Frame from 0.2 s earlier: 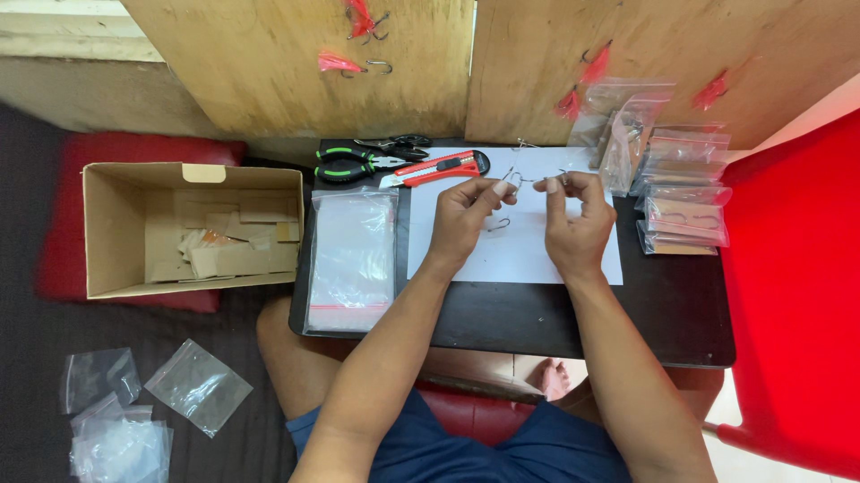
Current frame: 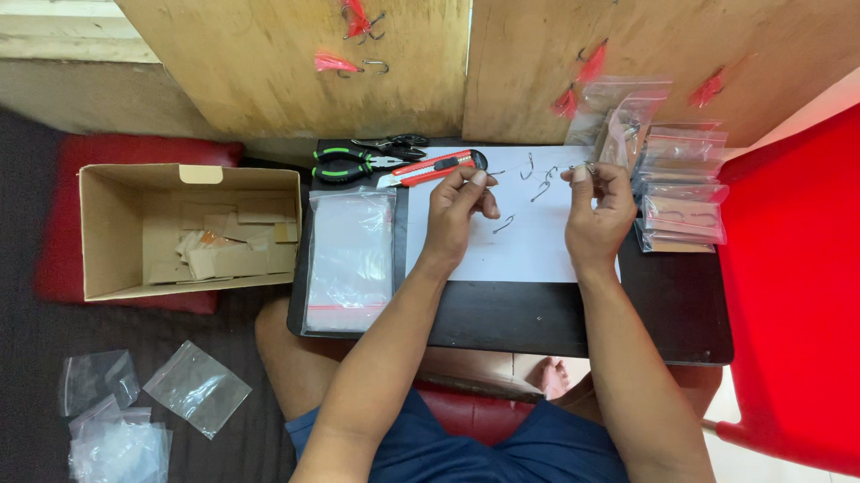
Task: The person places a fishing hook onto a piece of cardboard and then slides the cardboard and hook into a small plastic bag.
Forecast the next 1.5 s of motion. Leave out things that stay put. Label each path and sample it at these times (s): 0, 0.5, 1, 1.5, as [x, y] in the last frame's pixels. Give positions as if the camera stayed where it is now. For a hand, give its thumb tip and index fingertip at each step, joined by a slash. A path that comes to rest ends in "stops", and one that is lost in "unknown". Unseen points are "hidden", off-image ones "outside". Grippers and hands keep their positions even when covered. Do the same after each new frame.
left hand: [481, 176]/[493, 184] [509, 213]/[516, 217] [514, 197]/[498, 178] [517, 191]/[522, 187]
right hand: [580, 168]/[579, 174] [590, 159]/[589, 164] [576, 164]/[573, 163] [571, 184]/[560, 182]

